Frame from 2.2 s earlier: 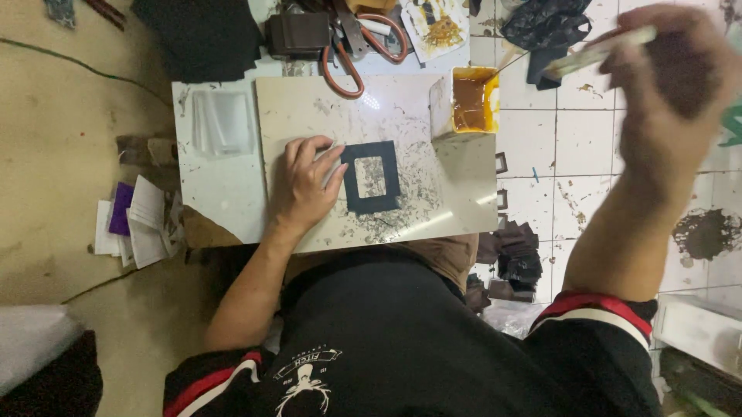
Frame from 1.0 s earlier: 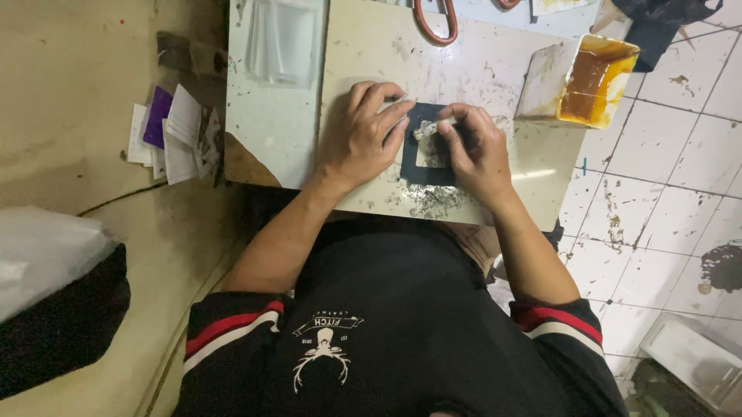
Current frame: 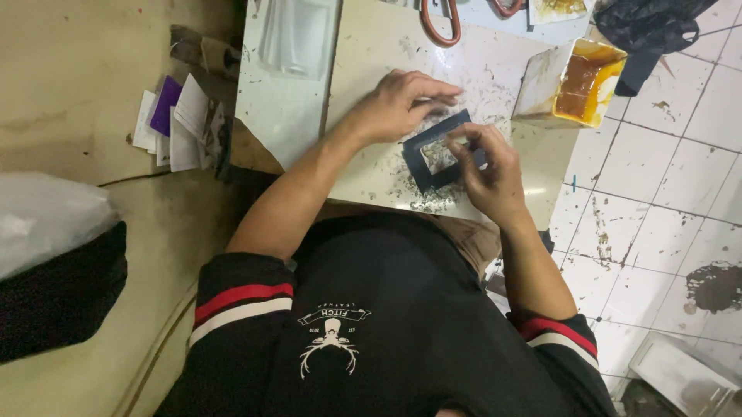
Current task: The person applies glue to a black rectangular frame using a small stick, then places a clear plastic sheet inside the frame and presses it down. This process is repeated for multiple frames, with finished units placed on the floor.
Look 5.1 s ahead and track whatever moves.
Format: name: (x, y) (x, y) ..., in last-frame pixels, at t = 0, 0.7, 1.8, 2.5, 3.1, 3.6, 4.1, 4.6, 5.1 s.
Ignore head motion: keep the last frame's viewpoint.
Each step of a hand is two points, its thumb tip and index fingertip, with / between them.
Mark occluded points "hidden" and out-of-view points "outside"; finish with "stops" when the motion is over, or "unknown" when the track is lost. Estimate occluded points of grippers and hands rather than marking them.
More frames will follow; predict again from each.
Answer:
black rectangular frame: (441, 152) (442, 151) (417, 161) (429, 153) (432, 153) (430, 151) (432, 151) (426, 155) (417, 153)
small white glue applicator stick: (452, 144) (433, 154) (605, 85) (616, 86) (461, 137) (437, 121) (427, 154) (453, 161) (435, 144)
left hand: (441, 113)/(461, 91) (404, 154)/(402, 145) (418, 116)/(442, 116) (406, 122)/(406, 110) (407, 126)/(411, 114) (406, 128)/(412, 114) (407, 126)/(415, 114) (422, 124)/(436, 113) (383, 161)/(377, 137)
right hand: (452, 144)/(450, 138) (437, 154)/(431, 151) (614, 83)/(612, 72) (630, 80)/(624, 70) (467, 132)/(465, 125) (444, 118)/(447, 114) (435, 155)/(435, 149) (463, 161)/(463, 155) (445, 144)/(443, 136)

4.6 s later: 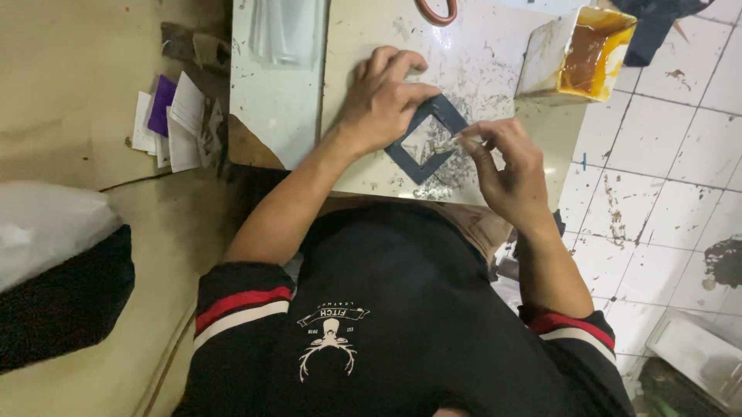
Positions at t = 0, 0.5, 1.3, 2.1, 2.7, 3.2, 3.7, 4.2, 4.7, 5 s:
small white glue applicator stick: (454, 142) (435, 126) (429, 117) (432, 155) (646, 94) (522, 123) (512, 112) stops
clear plastic sheet: hidden hidden hidden hidden hidden hidden hidden hidden (298, 39) (441, 124)
left hand: (422, 107)/(436, 94) (384, 147)/(377, 123) (399, 138)/(400, 111) (398, 140)/(399, 111) (402, 139)/(407, 109) (400, 145)/(408, 116) (398, 150)/(405, 120) (304, 44)/(275, 34) (303, 43)/(293, 24) (446, 140)/(445, 108)
right hand: (465, 142)/(465, 136) (446, 125)/(444, 118) (430, 117)/(428, 109) (440, 155)/(434, 146) (665, 103)/(675, 102) (527, 129)/(541, 129) (512, 123)/(523, 128) (500, 137)/(507, 149) (478, 141)/(489, 138) (451, 135)/(442, 126)

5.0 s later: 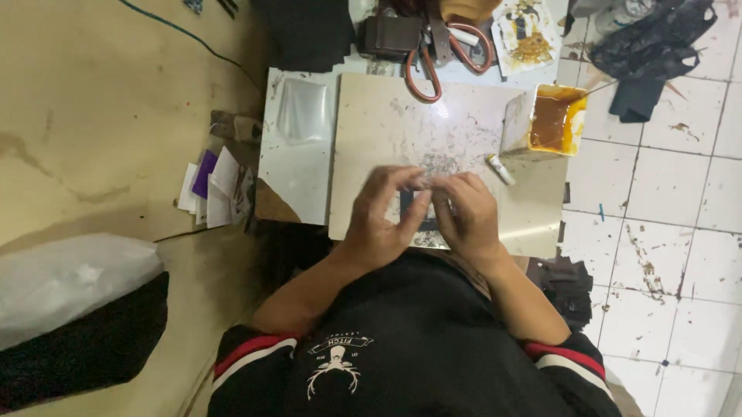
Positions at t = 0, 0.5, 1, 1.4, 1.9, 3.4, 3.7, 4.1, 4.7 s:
clear plastic sheet: (424, 182) (439, 201) (435, 213) (434, 200) stops
left hand: (427, 195)/(422, 169) (423, 200)/(424, 206) (414, 205)/(410, 211) (419, 193)/(407, 202) (417, 192)/(405, 203) (403, 199)/(389, 198) (413, 209)/(415, 193) (415, 216)/(421, 194) (419, 243)/(422, 217)
right hand: (437, 190)/(427, 184) (457, 198)/(457, 206) (456, 211)/(460, 218) (456, 196)/(465, 209) (453, 197)/(466, 211) (454, 192)/(470, 188) (422, 185)/(445, 151) (480, 189)/(489, 171) (445, 207)/(467, 174)

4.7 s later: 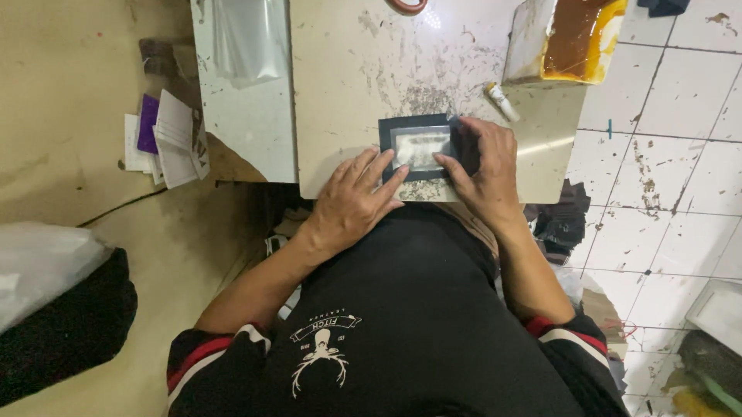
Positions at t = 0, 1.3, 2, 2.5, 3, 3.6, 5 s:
black rectangular frame: (420, 147) (419, 145) (417, 145) (424, 144) (425, 144) (427, 142) (396, 120)
clear plastic sheet: (421, 148) (425, 142) (417, 144) (427, 143) (426, 142) (425, 138) (395, 118)
left hand: (403, 201)/(406, 171) (430, 164)/(428, 139) (411, 186)/(419, 175) (389, 189)/(391, 177) (389, 191)/(391, 178) (385, 191)/(387, 181) (380, 130)/(370, 107)
right hand: (433, 157)/(459, 116) (444, 128)/(476, 83) (433, 173)/(452, 114) (446, 167)/(469, 108) (406, 175)/(415, 110) (406, 160)/(401, 92) (483, 121)/(451, 59)

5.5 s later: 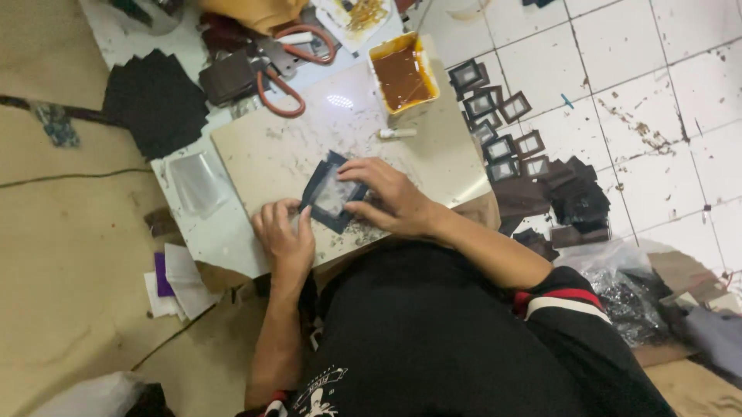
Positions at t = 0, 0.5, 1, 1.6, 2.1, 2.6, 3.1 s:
black rectangular frame: (335, 192) (331, 215) (497, 154) (543, 166) stops
clear plastic sheet: (335, 192) (418, 173) (497, 154) (543, 166) stops
left hand: (308, 207)/(296, 206) (364, 223)/(362, 214) (451, 197)/(457, 173) (438, 179)/(441, 163) (436, 173)/(440, 161) (336, 183)/(337, 169) (296, 175)/(287, 163)
right hand: (345, 206)/(337, 177) (383, 221)/(366, 181) (575, 146)/(577, 145) (576, 205)/(581, 212) (551, 158)/(538, 153) (408, 207)/(384, 177) (385, 228)/(368, 193)

